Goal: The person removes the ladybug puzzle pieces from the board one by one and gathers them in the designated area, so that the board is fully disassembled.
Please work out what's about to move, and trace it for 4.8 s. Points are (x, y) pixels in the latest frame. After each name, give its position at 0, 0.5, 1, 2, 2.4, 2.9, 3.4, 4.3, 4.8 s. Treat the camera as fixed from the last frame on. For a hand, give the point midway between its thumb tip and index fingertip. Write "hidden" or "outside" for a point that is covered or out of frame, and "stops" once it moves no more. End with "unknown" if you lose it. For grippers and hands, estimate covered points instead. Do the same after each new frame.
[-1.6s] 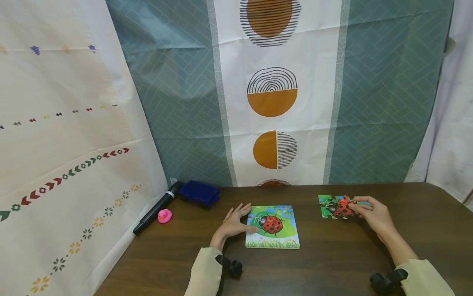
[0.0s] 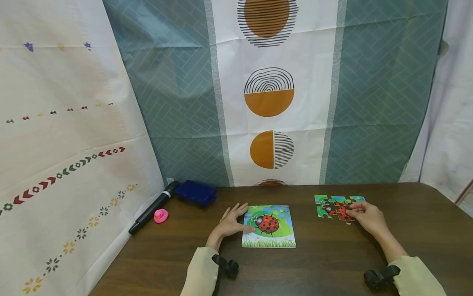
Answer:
right hand: (348, 211) (349, 209) (314, 207) (281, 226) (281, 224) (279, 225) (281, 226) stops

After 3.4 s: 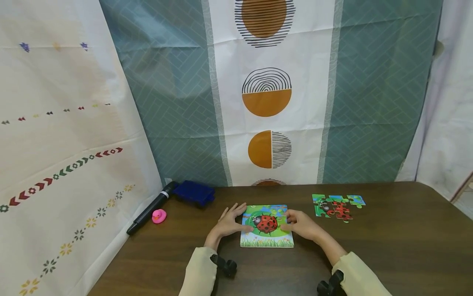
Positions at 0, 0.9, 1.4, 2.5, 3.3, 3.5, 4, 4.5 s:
green and red side-edge puzzle piece: (282, 223) (282, 222) (281, 219) (338, 205) (362, 212) stops
right hand: (279, 226) (281, 226) (282, 223) (339, 200) (366, 206) stops

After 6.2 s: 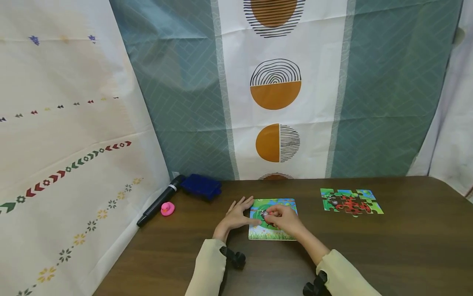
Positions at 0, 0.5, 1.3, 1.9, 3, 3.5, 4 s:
pale blue grass corner puzzle piece: (257, 233) (257, 233) (257, 232) (257, 230) (262, 225) (287, 212) (333, 219)
right hand: (265, 216) (260, 230) (260, 230) (262, 224) (266, 219) (290, 207) (334, 212)

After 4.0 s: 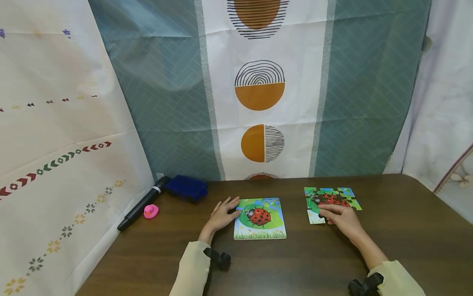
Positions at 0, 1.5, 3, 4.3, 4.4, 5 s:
grass-edged middle puzzle piece: (260, 233) (260, 233) (260, 233) (263, 223) (269, 221) (327, 218)
right hand: (316, 210) (321, 215) (260, 232) (268, 217) (273, 213) (325, 207)

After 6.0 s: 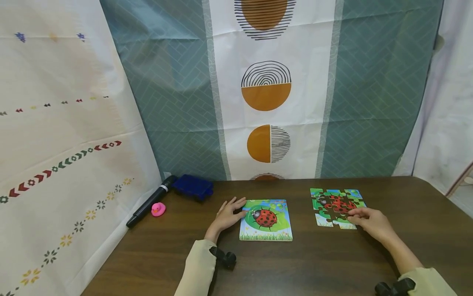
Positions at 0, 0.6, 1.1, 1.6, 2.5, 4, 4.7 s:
light green grass corner puzzle piece: (283, 234) (283, 234) (283, 234) (283, 234) (283, 232) hidden (368, 222)
right hand: (347, 217) (348, 214) (309, 216) (279, 228) (281, 226) unknown

